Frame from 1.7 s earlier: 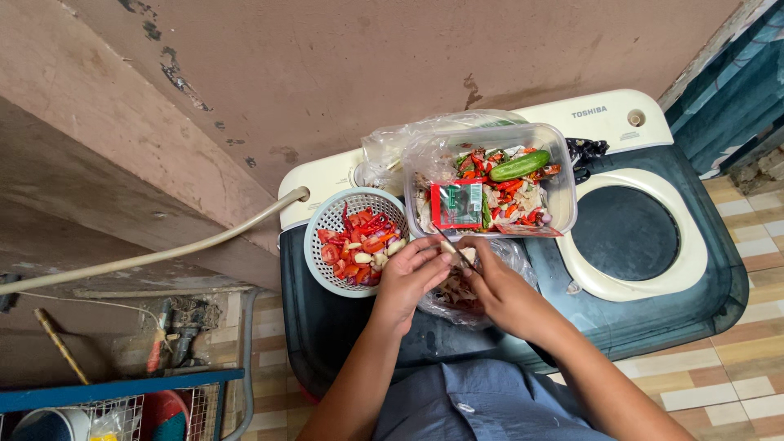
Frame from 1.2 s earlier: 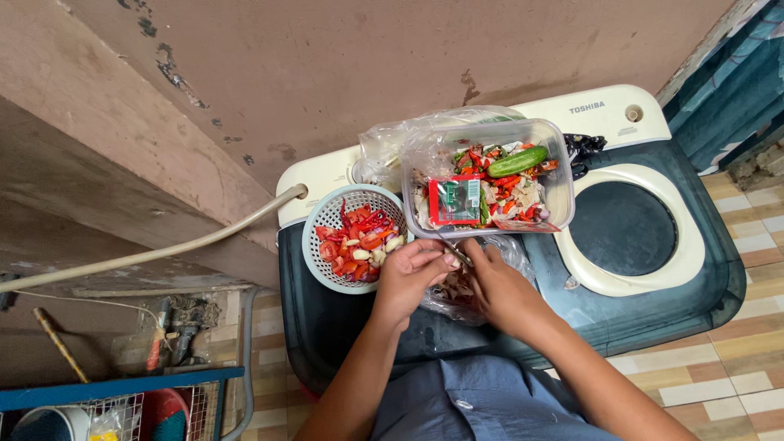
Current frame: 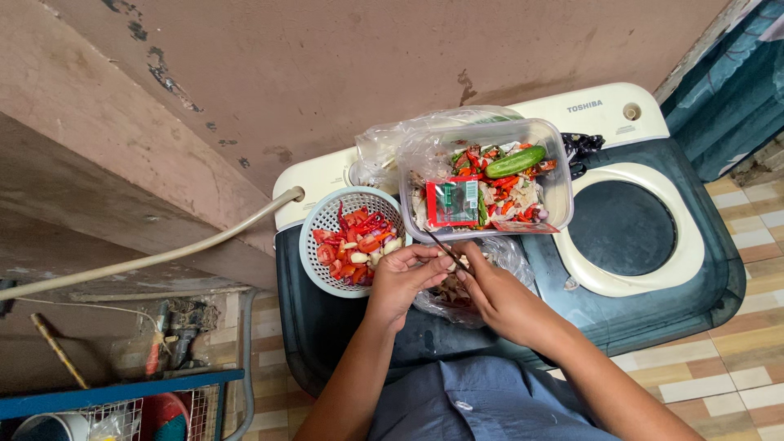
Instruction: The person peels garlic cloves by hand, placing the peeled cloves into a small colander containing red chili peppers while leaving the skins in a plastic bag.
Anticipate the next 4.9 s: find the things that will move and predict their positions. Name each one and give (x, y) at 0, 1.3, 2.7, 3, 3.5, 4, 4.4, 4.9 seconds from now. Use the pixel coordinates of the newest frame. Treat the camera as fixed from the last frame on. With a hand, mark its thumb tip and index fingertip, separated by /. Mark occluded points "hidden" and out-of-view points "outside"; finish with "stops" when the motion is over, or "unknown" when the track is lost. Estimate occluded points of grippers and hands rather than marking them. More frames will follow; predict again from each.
black kitchen knife: (466, 268) (489, 257) (503, 256) (479, 262) (457, 252) (460, 248) (501, 245) (496, 257)
garlic clove: (450, 262) (377, 244) hidden hidden hidden hidden hidden hidden
garlic clove: hidden hidden hidden hidden hidden hidden (448, 259) (461, 248)
left hand: (443, 261)/(442, 256) (384, 249)/(380, 230) (460, 263)/(454, 237) (450, 257)/(456, 247) (445, 255)/(452, 254) (447, 253)/(457, 248) (437, 251)/(449, 245) (459, 256)/(466, 247)
right hand: (460, 274)/(453, 248) (479, 265)/(482, 253) (469, 255)/(470, 248) (470, 272)/(460, 241) (453, 270)/(449, 243) (459, 264)/(453, 247) (481, 242)/(465, 243) (472, 252)/(469, 261)

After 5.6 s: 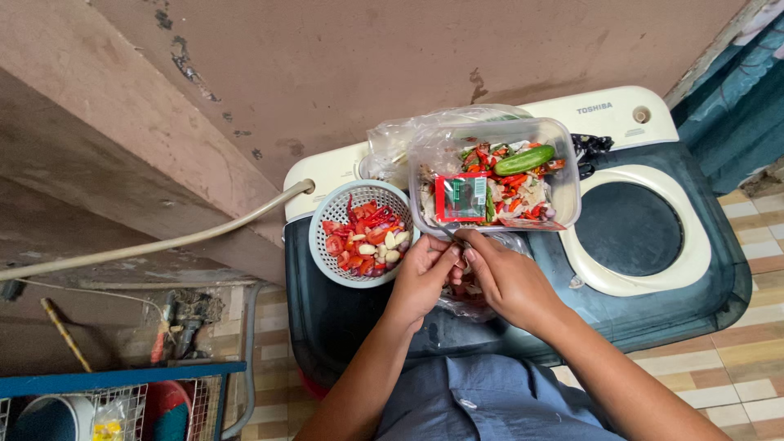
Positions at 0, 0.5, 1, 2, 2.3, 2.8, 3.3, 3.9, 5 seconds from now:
black kitchen knife: (458, 240) (456, 245) (454, 237) (484, 260) (492, 266) (511, 247) (499, 255) (504, 244) (458, 266)
garlic clove: (459, 249) (454, 251) (454, 247) (460, 267) (458, 266) (470, 265) (461, 273) (446, 261) (443, 262)
left hand: (456, 250)/(454, 253) (451, 251)/(448, 257) (460, 256)/(455, 258) (446, 255)/(463, 262) (457, 272)/(462, 261) (451, 280)/(464, 258) (456, 270)/(464, 262) (442, 265)/(447, 253) (446, 269)/(439, 252)
right hand: (470, 254)/(459, 236) (466, 258)/(457, 238) (465, 251)/(465, 252) (470, 263)/(466, 246) (468, 269)/(464, 267) (484, 252)/(481, 263) (472, 266)/(470, 268) (481, 256)/(477, 247) (458, 279)/(450, 251)

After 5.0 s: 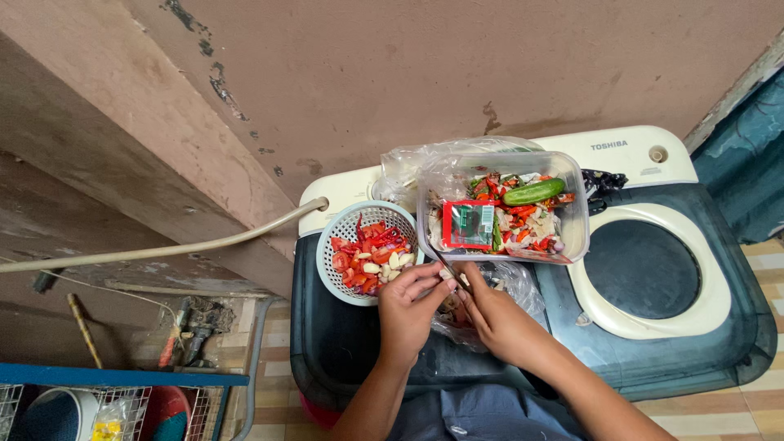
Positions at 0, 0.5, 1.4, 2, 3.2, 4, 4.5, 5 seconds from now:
black kitchen knife: (462, 282) (462, 276) (482, 283) (490, 293) (489, 298) (497, 293) (483, 290) (546, 307)
garlic clove: (447, 277) (450, 277) (456, 285) (454, 285) (458, 284) (445, 273) (383, 259) hidden
left hand: (450, 284)/(444, 267) (451, 286)/(447, 265) (446, 286)/(456, 272) (437, 285)/(453, 267) (442, 280)/(453, 267) (440, 272)/(450, 267) (394, 260)/(389, 241) (456, 295)/(457, 284)
right hand: (460, 295)/(454, 267) (466, 291)/(458, 263) (473, 292)/(459, 264) (482, 294)/(467, 260) (485, 268)/(464, 258) (490, 260)/(473, 283) (475, 302)/(471, 288) (472, 288)/(478, 267)

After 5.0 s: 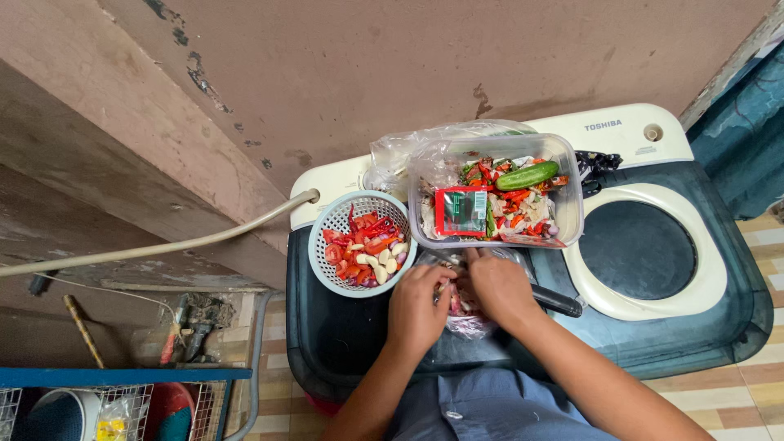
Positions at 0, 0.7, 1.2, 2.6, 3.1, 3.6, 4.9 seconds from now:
black kitchen knife: (541, 295) (480, 261) (474, 279) (487, 264) (456, 255) (455, 262) (483, 270)
garlic clove: hidden hidden hidden (448, 251) (448, 256) (443, 259) (465, 268)
left hand: (449, 286)/(450, 275) (452, 273)/(450, 248) (451, 262)/(454, 255) (443, 252)/(457, 248) (444, 262)/(445, 272) (451, 268)/(448, 275) (446, 267)/(455, 262)
right hand: (467, 279)/(473, 257) (461, 291)/(455, 250) (461, 289)/(464, 258) (472, 274)/(475, 238) (466, 278)/(458, 243) (462, 282)/(456, 251) (468, 279)/(457, 237)

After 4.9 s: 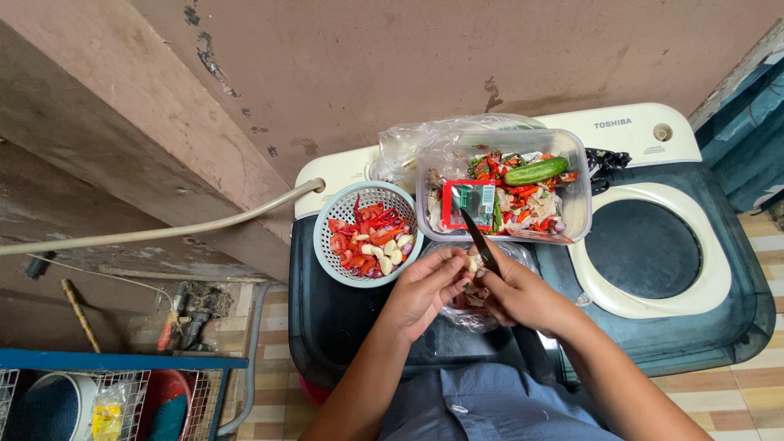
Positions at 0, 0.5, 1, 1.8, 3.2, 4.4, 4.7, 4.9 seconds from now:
black kitchen knife: (491, 265) (485, 264) (498, 239) (471, 256) (500, 285) (521, 240) (499, 257) (496, 260)
garlic clove: (473, 262) (469, 263) (461, 264) (459, 257) (466, 263) (405, 243) stops
left hand: (454, 261)/(463, 256) (461, 266)/(460, 256) (453, 271)/(454, 253) (458, 267)/(450, 248) (455, 272)/(458, 253) (447, 265)/(446, 254) (452, 268)/(459, 246) (456, 287)/(460, 258)
right hand: (476, 274)/(465, 231) (477, 274)/(465, 233) (485, 261)/(484, 239) (478, 263)/(467, 256) (494, 253)/(473, 262) (514, 250)/(514, 221) (496, 269)/(490, 250) (495, 271)/(493, 262)

